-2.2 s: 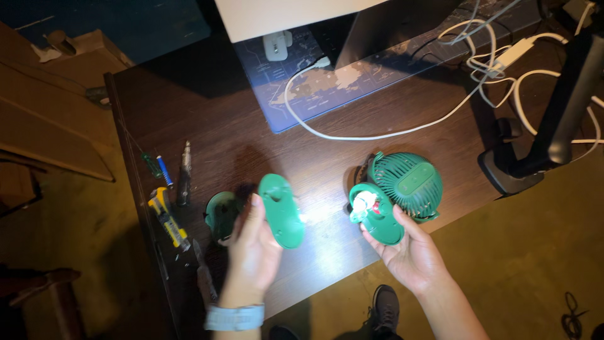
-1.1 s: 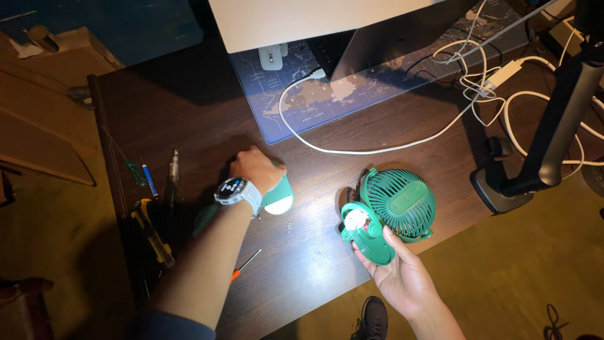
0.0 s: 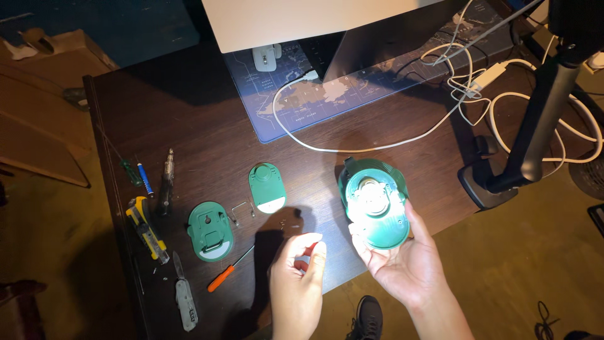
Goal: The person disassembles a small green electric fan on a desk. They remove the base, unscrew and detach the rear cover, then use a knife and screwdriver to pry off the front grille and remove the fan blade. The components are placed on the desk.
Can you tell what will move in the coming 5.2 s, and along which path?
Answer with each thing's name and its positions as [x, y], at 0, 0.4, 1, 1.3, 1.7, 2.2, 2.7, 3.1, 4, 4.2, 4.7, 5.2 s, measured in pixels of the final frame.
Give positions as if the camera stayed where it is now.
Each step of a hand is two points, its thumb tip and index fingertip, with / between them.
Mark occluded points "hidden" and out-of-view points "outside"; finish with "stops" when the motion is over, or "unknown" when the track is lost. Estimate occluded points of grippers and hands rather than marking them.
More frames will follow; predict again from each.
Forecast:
small green electric fan: [377, 200] [385, 209] [374, 217] [368, 221] [368, 216] [388, 212] [404, 203] [404, 204] [404, 228] [380, 238] [371, 239] [372, 229]
grey folding knife: [185, 295] [185, 295] [185, 295] [185, 295] [185, 295] [185, 295] [185, 295] [185, 295] [193, 286] [177, 293] [398, 287] [417, 281]
left hand: [322, 246]/[318, 237] [320, 244]/[316, 226] [356, 225]/[340, 193] [362, 233]/[343, 205] [373, 246]/[338, 210] [388, 248]/[352, 213] [384, 228]/[375, 196] [395, 242]/[393, 220] [207, 297]/[187, 294] [188, 303]/[169, 297] [375, 304]/[374, 292] [391, 292]/[392, 280]
right hand: [407, 202]/[372, 198] [375, 247]/[358, 232] [368, 282]/[356, 258] [370, 285]/[365, 259] [396, 256]/[391, 209] [396, 229]/[406, 188] [411, 224]/[383, 194] [425, 218]/[399, 197] [465, 228]/[400, 199] [433, 230]/[384, 217] [431, 246]/[370, 232] [431, 232]/[376, 218]

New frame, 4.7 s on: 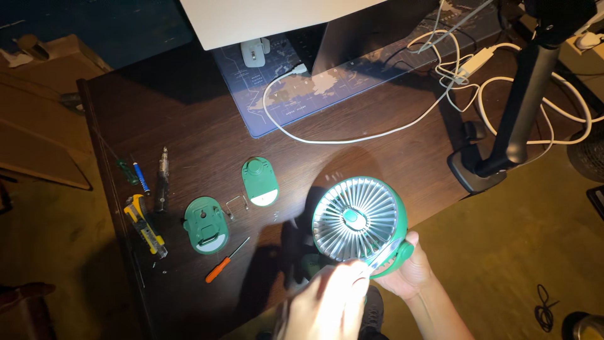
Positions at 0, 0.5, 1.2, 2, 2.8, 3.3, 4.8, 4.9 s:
small green electric fan: [360, 227] [360, 217] [360, 211] [362, 205] [362, 229] [362, 234] [368, 246] [368, 249]
grey folding knife: [370, 265] [381, 257] [321, 273] [341, 275] [268, 233] [284, 236] [314, 221] [318, 223]
small round green cap: hidden hidden hidden hidden hidden [321, 209] [351, 200] [353, 205]
left hand: [359, 286]/[358, 275] [371, 274]/[372, 262] [347, 277]/[329, 253] [353, 270]/[334, 245] [302, 232]/[294, 207] [316, 237]/[316, 225] [311, 247]/[311, 223] [310, 248]/[312, 223]
right hand: [416, 230]/[359, 221] [416, 217]/[364, 206] [400, 210]/[364, 198] [395, 208]/[363, 196] [419, 211]/[373, 198] [432, 223]/[374, 210] [391, 266]/[366, 228] [394, 269]/[366, 230]

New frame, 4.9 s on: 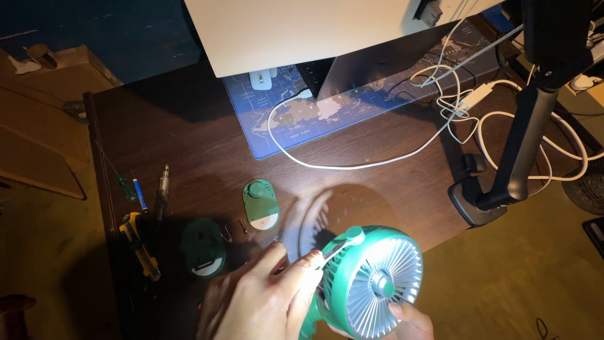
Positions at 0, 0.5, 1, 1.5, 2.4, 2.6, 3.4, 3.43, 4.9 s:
small green electric fan: [368, 281] [366, 283] [364, 297] [361, 295] [344, 253] [355, 248] [350, 240] [349, 241] [350, 247]
grey folding knife: [323, 261] [326, 254] [314, 255] [303, 255] [330, 221] [331, 219] [344, 230] [344, 230] [338, 240]
small round green cap: [355, 234] [357, 234] hidden hidden hidden hidden [345, 225] [344, 225] hidden
left hand: [312, 282]/[315, 255] [315, 274]/[321, 253] [324, 279]/[328, 257] [317, 274]/[314, 267] [344, 236]/[323, 236] [345, 232]/[328, 243] [332, 242]/[330, 221] [332, 242]/[333, 219] [321, 259]/[338, 230]
right hand: [395, 305]/[366, 260] [389, 298]/[354, 274] [372, 309]/[359, 291] [388, 312]/[357, 289] [365, 254]/[354, 223] [343, 276]/[357, 217] [351, 263]/[339, 207] [351, 263]/[339, 207] [347, 249]/[339, 214]

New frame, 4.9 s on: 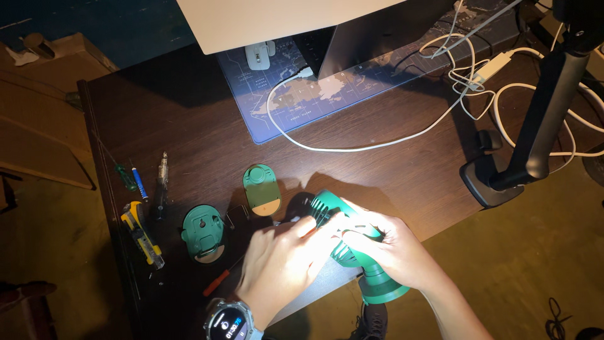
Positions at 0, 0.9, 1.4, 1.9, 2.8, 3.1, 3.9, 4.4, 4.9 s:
small green electric fan: [351, 236] [348, 234] [353, 237] [344, 232] [355, 226] [355, 228] [356, 220] [351, 226] [350, 225]
grey folding knife: [335, 232] [333, 238] [352, 220] [262, 248] [246, 277] [211, 304] [197, 317] stops
small orange-handled screwdriver: [220, 280] [220, 280] [220, 280] [220, 280] [220, 280] [220, 280] [220, 280] [228, 268] [305, 229]
left hand: [320, 250]/[338, 220] [345, 252]/[337, 212] [345, 235]/[342, 217] [278, 255]/[271, 245] [248, 291]/[239, 274] [218, 315]/[207, 299] [345, 268]/[341, 221] [222, 279]/[218, 277] [299, 242]/[294, 230]
right hand: [348, 239]/[339, 202] [345, 247]/[343, 199] [346, 244]/[345, 218] [348, 243]/[352, 201] [369, 231]/[371, 199] [369, 233]/[372, 202] [356, 235]/[370, 198] [347, 243]/[372, 189] [347, 249]/[364, 192]

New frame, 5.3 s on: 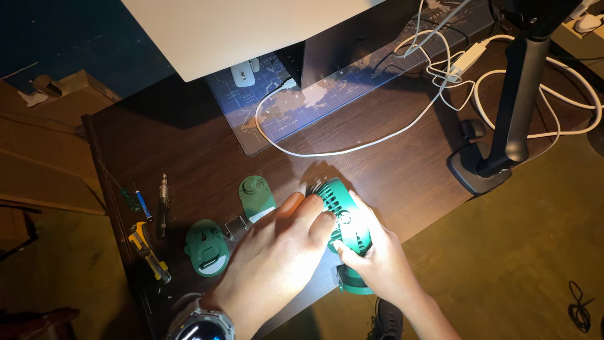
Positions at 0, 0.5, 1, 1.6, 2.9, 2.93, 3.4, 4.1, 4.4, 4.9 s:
small green electric fan: [346, 225] [345, 224] [349, 227] [335, 222] [333, 220] [333, 219] [337, 218] [337, 218] [337, 218] [336, 213]
dark-handled screwdriver with metal tip: [162, 205] [162, 205] [162, 205] [162, 205] [228, 184] [253, 198] [320, 222] [323, 222] [323, 223] [316, 230]
left hand: [311, 241]/[321, 220] [325, 250]/[330, 225] [334, 240]/[327, 232] [318, 247]/[311, 247] [222, 209]/[213, 195] [231, 217]/[228, 200] [286, 248]/[301, 223] [291, 250]/[296, 239] [292, 253]/[295, 242] [298, 252]/[293, 240]
right hand: [340, 250]/[352, 194] [337, 248]/[350, 194] [335, 251]/[349, 192] [333, 245]/[345, 192] [329, 235]/[343, 187] [329, 235]/[343, 188] [330, 236]/[340, 188] [329, 238]/[337, 191] [330, 240]/[338, 185] [324, 241]/[333, 208]

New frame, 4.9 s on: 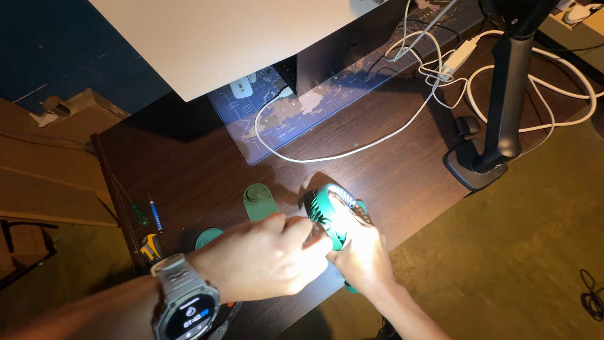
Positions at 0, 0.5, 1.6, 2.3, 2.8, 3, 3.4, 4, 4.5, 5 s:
dark-handled screwdriver with metal tip: [312, 238] [308, 242] [308, 242] [304, 240] [296, 239] [293, 238] [305, 232] hidden hidden hidden
left hand: [295, 260]/[289, 249] [305, 247]/[285, 255] [302, 246]/[303, 237] [292, 259]/[283, 251] [296, 247]/[284, 256] [278, 257]/[282, 236] [271, 268]/[270, 244] [294, 263]/[296, 247] [291, 247]/[285, 238] [301, 250]/[299, 240]
right hand: [324, 247]/[332, 214] [322, 246]/[334, 203] [318, 254]/[331, 207] [315, 255]/[326, 199] [312, 248]/[324, 196] [312, 249]/[322, 193] [313, 248]/[323, 189] [317, 252]/[326, 193] [318, 244]/[325, 188] [318, 248]/[326, 195]

